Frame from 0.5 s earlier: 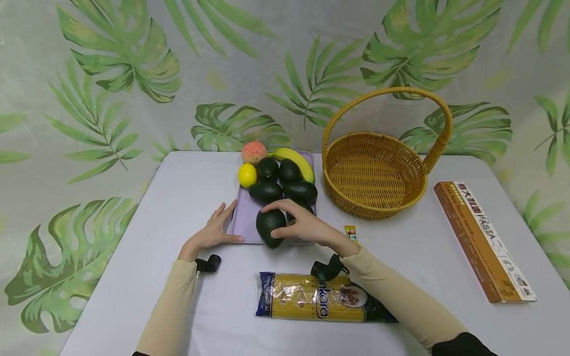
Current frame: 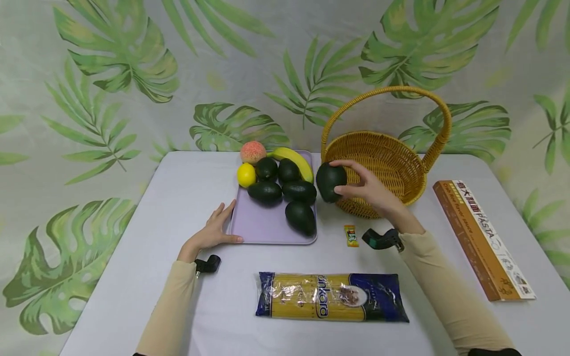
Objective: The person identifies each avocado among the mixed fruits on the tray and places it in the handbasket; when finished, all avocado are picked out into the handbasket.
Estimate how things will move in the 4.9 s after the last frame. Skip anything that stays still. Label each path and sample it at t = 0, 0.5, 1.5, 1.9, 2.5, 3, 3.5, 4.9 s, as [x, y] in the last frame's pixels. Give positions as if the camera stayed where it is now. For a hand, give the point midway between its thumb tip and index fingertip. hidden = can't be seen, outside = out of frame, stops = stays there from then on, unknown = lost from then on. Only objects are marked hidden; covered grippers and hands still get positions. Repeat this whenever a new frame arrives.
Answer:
dark green avocado: [330, 182] [369, 154] [349, 159] [367, 170] stops
dark green avocado: [301, 218] [301, 218] [301, 218] [301, 218] [301, 218] [301, 218] [298, 219] [368, 149]
right hand: [337, 177] [373, 147] [354, 152] [366, 150] [347, 169] [308, 208] [293, 220] [369, 139]

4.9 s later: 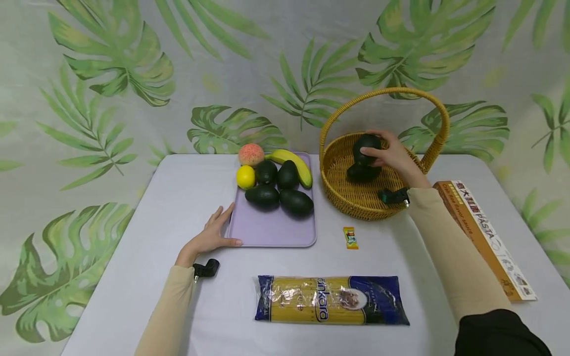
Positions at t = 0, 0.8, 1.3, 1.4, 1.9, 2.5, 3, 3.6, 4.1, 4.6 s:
dark green avocado: [366, 150] [346, 160] stops
dark green avocado: [297, 203] [297, 203] [297, 203] [297, 203] [297, 203] [294, 203] [297, 201] [359, 165] [390, 149] [385, 149]
right hand: [367, 140] [350, 145] [356, 147] [354, 148] [316, 177] [292, 202] [295, 198] [361, 157] [390, 144] [384, 148]

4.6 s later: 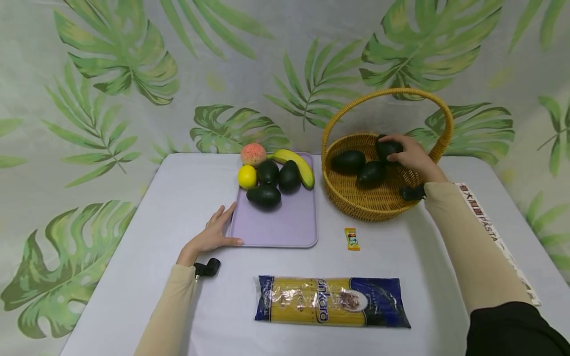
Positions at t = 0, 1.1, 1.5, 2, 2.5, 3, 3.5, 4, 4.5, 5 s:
dark green avocado: [263, 197] [263, 197] [263, 197] [263, 197] [263, 201] [292, 187] [352, 169] [352, 170] [340, 180] [340, 180]
right hand: [387, 149] [346, 161] [298, 186] [271, 195] [265, 199] [297, 185] [357, 165] [355, 164] [354, 174] [333, 177]

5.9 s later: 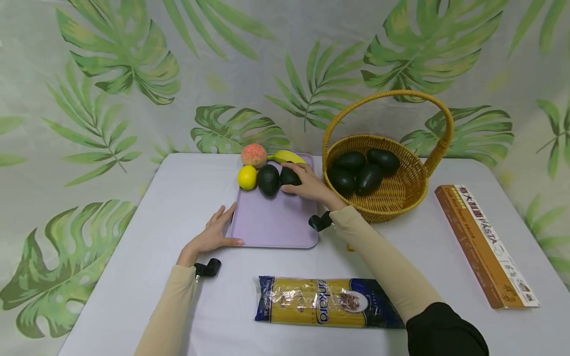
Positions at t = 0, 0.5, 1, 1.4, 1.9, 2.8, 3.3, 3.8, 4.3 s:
dark green avocado: [290, 178] [290, 177] [314, 178] [375, 180] [414, 181] [397, 183] stops
right hand: [286, 175] [288, 176] [312, 178] [379, 177] [413, 176] [395, 178] [391, 170] [330, 179] [288, 178]

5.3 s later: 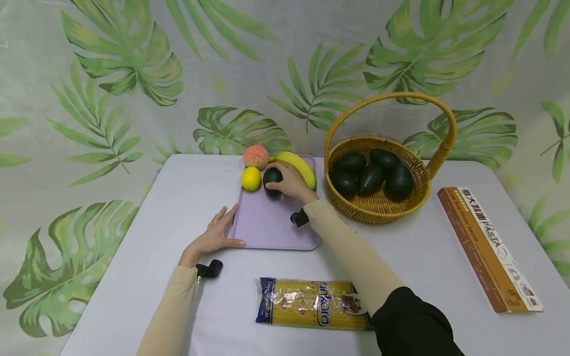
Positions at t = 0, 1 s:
dark green avocado: [273, 182] [371, 177]
right hand: [270, 176] [374, 169]

